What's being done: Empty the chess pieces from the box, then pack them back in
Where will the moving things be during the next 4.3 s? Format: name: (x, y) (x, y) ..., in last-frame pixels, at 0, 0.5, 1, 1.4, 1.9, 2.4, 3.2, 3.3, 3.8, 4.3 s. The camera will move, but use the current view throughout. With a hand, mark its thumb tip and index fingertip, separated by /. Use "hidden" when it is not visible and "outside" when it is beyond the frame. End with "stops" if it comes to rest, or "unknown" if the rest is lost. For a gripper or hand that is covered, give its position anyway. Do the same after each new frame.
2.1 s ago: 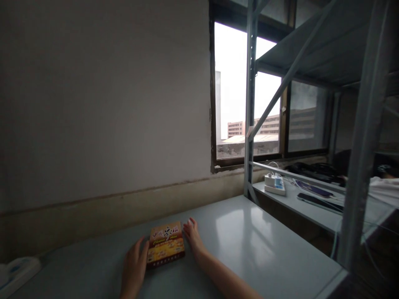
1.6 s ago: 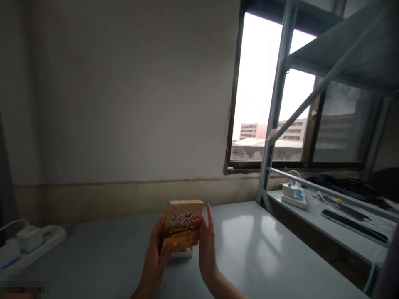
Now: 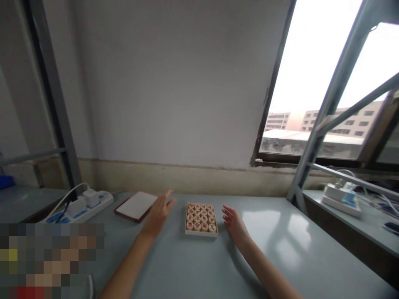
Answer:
round wooden chess piece: hidden hidden hidden hidden hidden (210, 209) (214, 217) (214, 218) (222, 212) hidden
left hand: (170, 205)/(174, 201) (166, 210)/(176, 205) (167, 210)/(174, 205) (170, 214)/(182, 200) (173, 215)/(184, 203) (180, 205)/(182, 200) (187, 214)/(190, 210) (187, 215)/(190, 210) (188, 216)/(191, 211) (180, 217)/(185, 212)
right hand: (230, 208)/(224, 207) (222, 214)/(216, 212) (234, 211)/(229, 207) (234, 211)/(228, 210) (227, 215)/(222, 214) (222, 210)/(220, 204) (213, 218)/(212, 214) (214, 218)/(213, 214) (222, 212)/(221, 207) (216, 222)/(214, 218)

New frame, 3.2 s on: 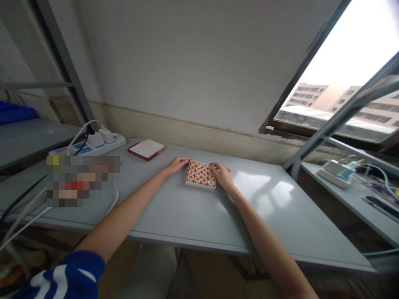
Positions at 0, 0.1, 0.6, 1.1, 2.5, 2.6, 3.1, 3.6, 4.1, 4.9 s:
round wooden chess piece: (211, 183) (211, 183) (211, 183) (211, 183) (211, 183) (211, 183) (211, 183) (212, 181) (232, 182) hidden
round wooden chess piece: (212, 167) (212, 167) (220, 164) hidden hidden hidden (227, 166) stops
round wooden chess piece: hidden hidden hidden hidden (213, 175) (213, 174) (230, 172) (237, 173) (245, 175) (245, 175)
left hand: (189, 161)/(192, 159) (189, 161)/(192, 159) (189, 162)/(193, 160) (182, 162)/(187, 159) stops
right hand: (211, 167)/(210, 165) (211, 167)/(211, 164) (220, 163)/(220, 161) (213, 170)/(212, 167) (211, 177)/(212, 174) (214, 175)/(216, 172) (228, 169)/(230, 169) (210, 182)/(209, 181) (228, 181)/(233, 179) (223, 170)/(218, 164)

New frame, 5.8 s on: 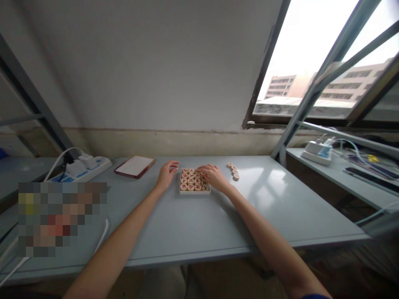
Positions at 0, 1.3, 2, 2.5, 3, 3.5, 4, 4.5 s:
round wooden chess piece: (198, 171) (226, 166) (226, 166) (226, 166) hidden hidden hidden hidden
round wooden chess piece: hidden hidden hidden hidden hidden hidden (213, 174) (225, 170)
right hand: (203, 174)/(196, 171) (204, 178)/(198, 173) (223, 168)/(225, 167) (205, 182)/(201, 177) (205, 179)/(204, 173) (214, 176)/(211, 172) (212, 182)/(210, 176) (223, 177)/(223, 172)

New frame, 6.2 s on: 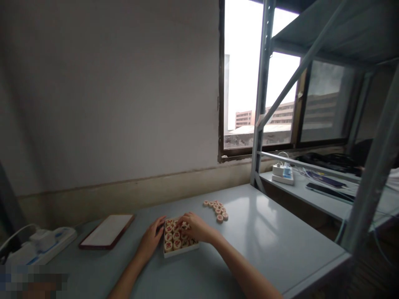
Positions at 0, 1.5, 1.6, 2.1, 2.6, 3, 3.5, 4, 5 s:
right hand: (182, 233)/(177, 224) (178, 236)/(175, 231) (179, 236)/(177, 231) (186, 228)/(184, 220) (194, 223)/(188, 213) (186, 240)/(182, 231) (202, 219)/(197, 215) (177, 225)/(171, 223) (175, 220)/(173, 219)

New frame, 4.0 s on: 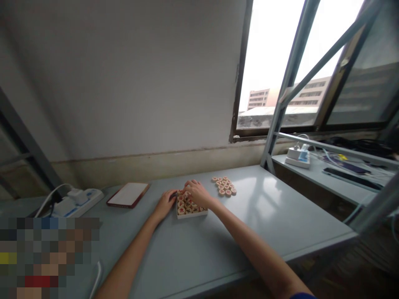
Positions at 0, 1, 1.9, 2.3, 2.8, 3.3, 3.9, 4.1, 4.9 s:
round wooden chess piece: hidden hidden hidden (187, 201) (197, 187) (204, 184) hidden hidden hidden
right hand: (188, 196)/(183, 194) (186, 192)/(184, 191) (190, 206)/(186, 198) (188, 204)/(185, 199) (196, 190)/(195, 187) (202, 185)/(200, 182) (202, 185)/(196, 180) (183, 206)/(177, 200) (181, 205)/(177, 202)

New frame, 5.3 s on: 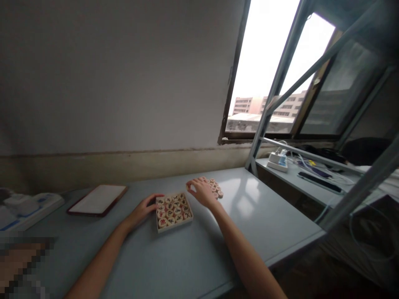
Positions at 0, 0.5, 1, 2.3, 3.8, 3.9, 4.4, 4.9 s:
round wooden chess piece: hidden (164, 214) (180, 195) hidden hidden hidden hidden hidden
left hand: (160, 206)/(165, 198) (159, 206)/(164, 197) (159, 206)/(164, 198) (159, 205)/(165, 199) (157, 201)/(157, 199) (156, 202)/(156, 200) (151, 203)/(151, 201) (151, 203)/(150, 201)
right hand: (189, 191)/(187, 189) (172, 215)/(163, 208) (180, 200)/(180, 193) (163, 231)/(157, 228) (180, 201)/(181, 197) (180, 201)/(181, 197) (176, 203)/(177, 199) (176, 201)/(177, 200)

